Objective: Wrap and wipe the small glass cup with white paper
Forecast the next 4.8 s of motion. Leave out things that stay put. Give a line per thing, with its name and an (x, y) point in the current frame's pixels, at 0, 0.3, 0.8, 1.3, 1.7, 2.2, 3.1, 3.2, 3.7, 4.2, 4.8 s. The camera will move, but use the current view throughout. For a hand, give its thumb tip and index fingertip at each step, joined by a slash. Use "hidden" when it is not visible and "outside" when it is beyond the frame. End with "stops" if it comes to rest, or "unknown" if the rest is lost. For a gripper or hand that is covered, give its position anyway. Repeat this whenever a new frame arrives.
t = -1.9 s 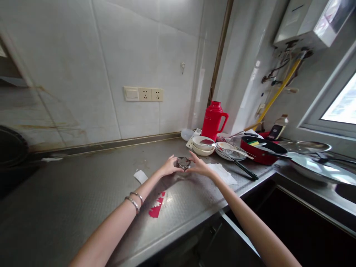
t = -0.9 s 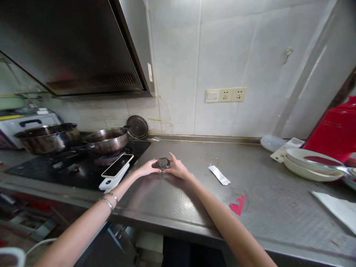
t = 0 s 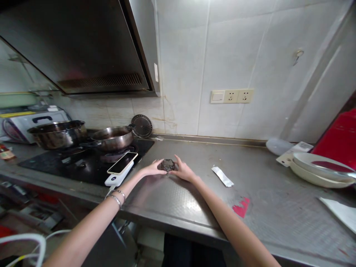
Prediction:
small clear glass cup: (167, 166) (168, 166) (168, 166) (168, 166) (168, 166) (168, 166) (168, 166) (168, 166) (168, 166) (168, 165) (205, 163)
small folded white paper: (222, 176) (222, 176) (222, 176) (222, 175) (212, 168) (211, 172) (170, 172) (169, 173) (169, 172) (169, 170) (205, 168)
left hand: (164, 173)/(164, 160) (168, 156)/(168, 146) (202, 168)/(199, 161) (201, 168)/(197, 161) (205, 165)/(202, 158) (206, 169)/(205, 171) (167, 176)/(159, 163) (167, 175)/(161, 165) (166, 174)/(164, 161) (166, 173)/(167, 162) (203, 171)/(202, 157)
right hand: (169, 173)/(175, 154) (193, 163)/(191, 153) (226, 167)/(222, 167) (219, 174)/(219, 169) (218, 169)/(214, 167) (213, 174)/(211, 172) (174, 170)/(173, 161) (173, 172)/(173, 160) (172, 172)/(169, 161) (172, 171)/(169, 162) (211, 170)/(207, 158)

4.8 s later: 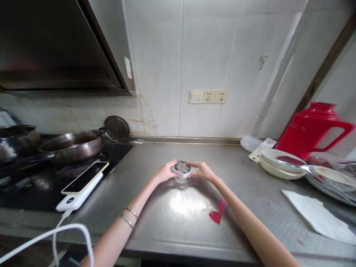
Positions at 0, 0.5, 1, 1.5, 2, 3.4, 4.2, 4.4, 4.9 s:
small clear glass cup: (183, 168) (196, 173) (195, 174) (195, 175) (194, 175) (196, 178) (196, 178) (196, 178) (195, 175)
small folded white paper: (183, 175) (197, 180) (196, 181) (195, 182) (196, 182) (199, 169) (197, 168) (200, 165) (198, 176)
left hand: (181, 179)/(180, 162) (195, 183)/(194, 167) (193, 184)/(192, 167) (193, 185)/(191, 168) (193, 188)/(188, 166) (195, 170)/(196, 171) (193, 167)/(194, 167) (195, 171)/(189, 160) (201, 187)/(188, 164)
right hand: (188, 178)/(185, 164) (202, 182)/(199, 170) (201, 183)/(197, 171) (200, 183)/(197, 171) (204, 178)/(207, 181) (202, 171)/(202, 165) (200, 170)/(200, 171) (204, 166)/(202, 168) (202, 177)/(196, 177)

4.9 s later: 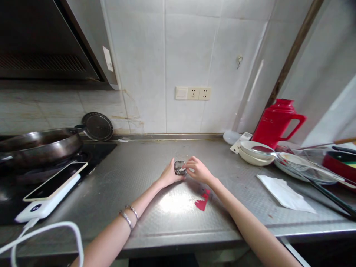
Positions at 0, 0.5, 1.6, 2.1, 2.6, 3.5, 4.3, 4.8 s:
left hand: (186, 179)/(174, 158) (184, 178)/(178, 164) stops

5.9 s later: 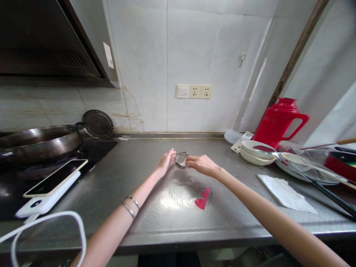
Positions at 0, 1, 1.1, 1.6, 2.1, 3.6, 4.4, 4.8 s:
small clear glass cup: (181, 159) (178, 161) (178, 161) (177, 158) (178, 155) (175, 156) (177, 166) (176, 158)
small folded white paper: (182, 160) (179, 162) (178, 163) (176, 162) (177, 158) (171, 160) (179, 170) (175, 161)
left hand: (173, 149)/(178, 153) (176, 152)/(182, 154) (176, 152)/(182, 153) (173, 150)/(179, 151) (171, 149)/(180, 147) (169, 149)/(177, 150) (178, 152)/(185, 160) (172, 148)/(180, 150)
right hand: (190, 166)/(186, 168) (188, 166)/(182, 164) (190, 166)/(180, 163) (184, 174)/(177, 165) (180, 166)/(176, 165) (175, 169)/(171, 166) (186, 169)/(186, 171) (187, 166)/(179, 163)

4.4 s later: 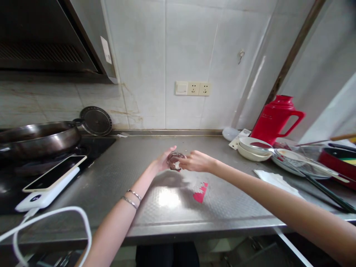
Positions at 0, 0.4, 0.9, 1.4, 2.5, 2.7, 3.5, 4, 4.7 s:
small clear glass cup: (176, 161) (175, 153) (175, 152) (175, 162) (175, 154) (177, 153) (176, 151) (177, 152) (178, 159)
small folded white paper: (177, 165) (174, 156) (172, 155) (176, 166) (172, 157) (174, 157) (176, 154) (174, 155) (181, 161)
left hand: (176, 147)/(183, 155) (171, 144)/(179, 146) (168, 144)/(178, 147) (170, 143)/(182, 151) (170, 145)/(178, 147) (171, 146)/(181, 146) (172, 142)/(178, 146) (171, 144)/(180, 148) (177, 147)/(183, 153)
right hand: (184, 164)/(185, 166) (186, 161)/(177, 158) (174, 163)/(169, 158) (184, 165)/(181, 167) (174, 164)/(170, 161) (181, 163)/(175, 160) (186, 159)/(178, 158) (175, 162)/(172, 157) (187, 162)/(187, 163)

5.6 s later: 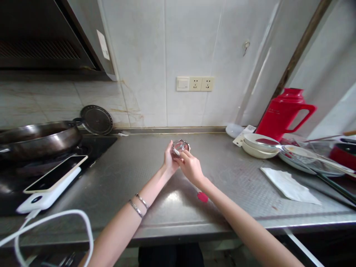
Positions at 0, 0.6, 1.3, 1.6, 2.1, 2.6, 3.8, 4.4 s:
small clear glass cup: (180, 149) (180, 162) (177, 151) (177, 150) (180, 159) (180, 153) (178, 161) (178, 155)
small folded white paper: (176, 152) (182, 166) (175, 156) (173, 155) (182, 164) (180, 157) (180, 167) (179, 154)
left hand: (173, 141)/(183, 145) (183, 147)/(186, 157) (170, 142)/(179, 145) (171, 142)/(181, 144) (178, 145)/(187, 152) (177, 144)/(184, 146) (179, 147)/(187, 155) (175, 145)/(179, 148)
right hand: (177, 158)/(176, 158) (189, 165)/(189, 167) (177, 165)/(172, 159) (175, 160)/(174, 160) (189, 163)/(186, 164) (190, 162)/(182, 158) (188, 165)/(186, 166) (189, 162)/(180, 160)

